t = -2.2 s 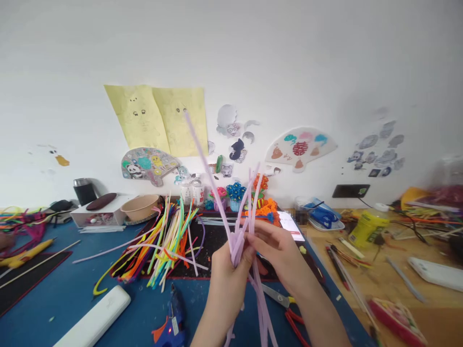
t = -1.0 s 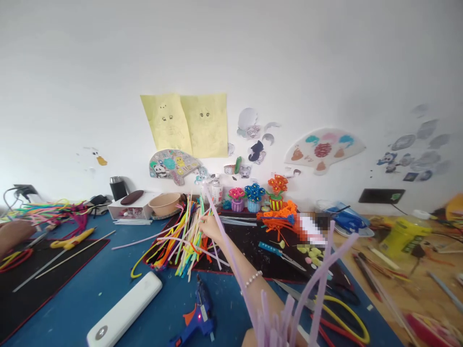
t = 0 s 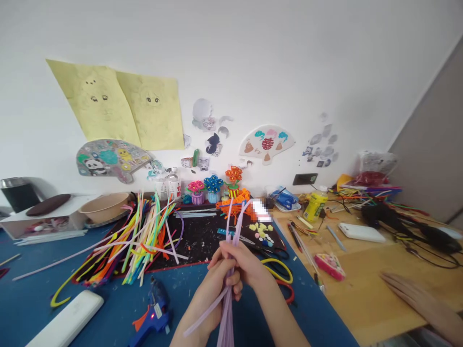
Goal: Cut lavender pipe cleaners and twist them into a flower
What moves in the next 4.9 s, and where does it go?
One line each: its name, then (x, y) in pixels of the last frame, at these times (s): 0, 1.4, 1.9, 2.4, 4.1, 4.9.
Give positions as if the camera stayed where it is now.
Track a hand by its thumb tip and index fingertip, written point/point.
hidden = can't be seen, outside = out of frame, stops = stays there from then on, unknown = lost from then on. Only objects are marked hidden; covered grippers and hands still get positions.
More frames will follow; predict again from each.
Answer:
bundle of lavender pipe cleaners: (229, 275) (249, 267) (255, 257) (256, 248) (291, 307) (276, 313)
left hand: (239, 257)/(236, 265) (224, 303)/(227, 318) (220, 291)/(222, 280) (226, 295)/(227, 290) outside (232, 327)/(243, 329)
right hand: (221, 243)/(227, 261) (258, 225)/(266, 246) (254, 232)/(244, 246) (256, 226)/(248, 236) (330, 281)/(281, 272) (294, 283)/(267, 286)

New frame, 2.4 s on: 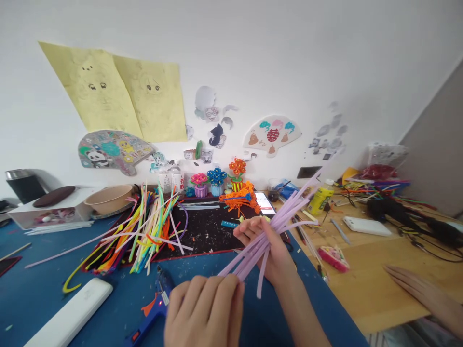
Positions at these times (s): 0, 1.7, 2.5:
bundle of lavender pipe cleaners: (264, 241) (309, 305) (289, 308)
left hand: (234, 287)/(235, 282) outside (242, 320)/(253, 322)
right hand: (263, 219)/(255, 229) (358, 279)/(299, 268) (310, 279)/(281, 281)

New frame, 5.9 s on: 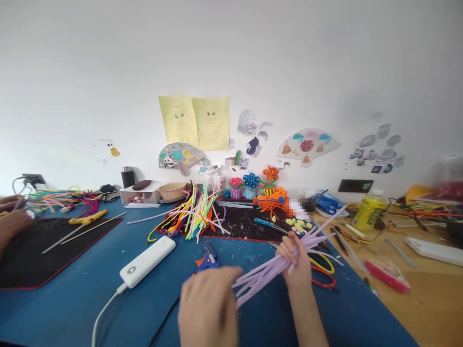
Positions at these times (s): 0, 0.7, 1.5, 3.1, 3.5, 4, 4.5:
bundle of lavender pipe cleaners: (282, 260) (286, 262) (288, 263) (277, 258) (287, 219) (273, 220) (271, 221)
long white power bank with cable: (148, 260) (148, 260) (149, 260) (142, 253) stops
blue hot glue gun: (209, 257) (209, 257) (209, 257) (191, 256) stops
right hand: (292, 235)/(292, 235) (287, 238)/(286, 239) (287, 239)/(286, 241) (280, 234)/(276, 240) (278, 200)/(273, 208) (263, 209)/(262, 205) (260, 209)/(259, 207)

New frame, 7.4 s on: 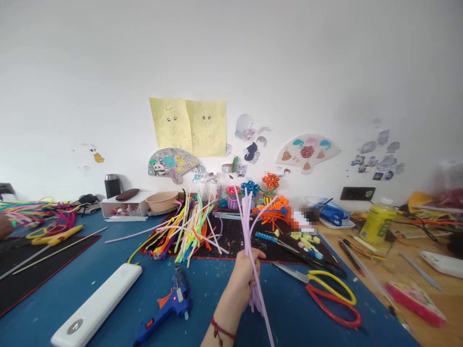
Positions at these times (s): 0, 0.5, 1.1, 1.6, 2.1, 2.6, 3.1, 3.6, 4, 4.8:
bundle of lavender pipe cleaners: (251, 255) (252, 252) (249, 260) (240, 261) (244, 267) (245, 270) (246, 270) (249, 270) (248, 274) (248, 274)
long lavender pipe cleaners: hidden hidden (267, 273) (281, 275) (266, 272) (273, 278) (265, 282) (261, 276) (263, 263) (269, 260)
left hand: (261, 254)/(262, 256) (263, 256)/(260, 256) (260, 247)/(258, 253) (245, 262)/(238, 241) (245, 230)/(247, 237) (247, 248)/(238, 246) (242, 255)/(240, 259) (242, 237)/(245, 246) (261, 248)/(263, 261) (267, 262)/(263, 276)

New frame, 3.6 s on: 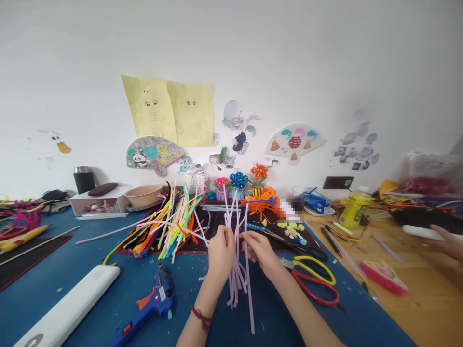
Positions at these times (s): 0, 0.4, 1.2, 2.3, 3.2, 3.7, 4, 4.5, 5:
long lavender pipe cleaners: (247, 268) (250, 255) (256, 251) (243, 272) (242, 277) (244, 273) (245, 273) stops
left hand: (229, 231)/(232, 239) (248, 240)/(250, 253) (254, 254)/(250, 268) (232, 224)/(236, 235) (231, 226)/(229, 242) (234, 227)/(232, 243) (234, 228)/(233, 243) (237, 228)/(236, 245) (237, 230)/(232, 252)
right hand: (242, 233)/(240, 239) (248, 228)/(244, 232) (255, 223)/(250, 228) (232, 252)/(239, 262) (232, 255)/(240, 265) (236, 252)/(235, 267) (235, 252)/(234, 267) (237, 250)/(237, 264) (236, 254)/(246, 270)

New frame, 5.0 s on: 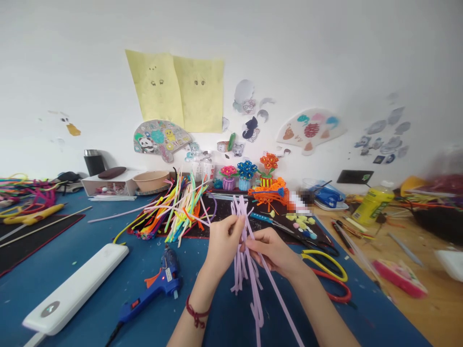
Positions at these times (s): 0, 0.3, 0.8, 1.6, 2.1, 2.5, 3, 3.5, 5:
long lavender pipe cleaners: (254, 265) (254, 266) (254, 267) (252, 266) (256, 266) (256, 268) (257, 271) (257, 271) (264, 270)
left hand: (245, 218)/(238, 240) (245, 218)/(238, 240) (246, 219)/(238, 240) (245, 219)/(239, 237) (250, 222)/(242, 239) (250, 222)/(242, 239) (251, 222)/(243, 239) (256, 226)/(250, 238) (259, 221)/(253, 232)
right hand: (243, 243)/(252, 259) (243, 242)/(244, 255) (244, 241)/(245, 255) (242, 244)/(237, 255) (241, 249)/(242, 261) (242, 250)/(239, 262) (243, 252)/(243, 264) (243, 253)/(244, 266) (246, 241)/(252, 257)

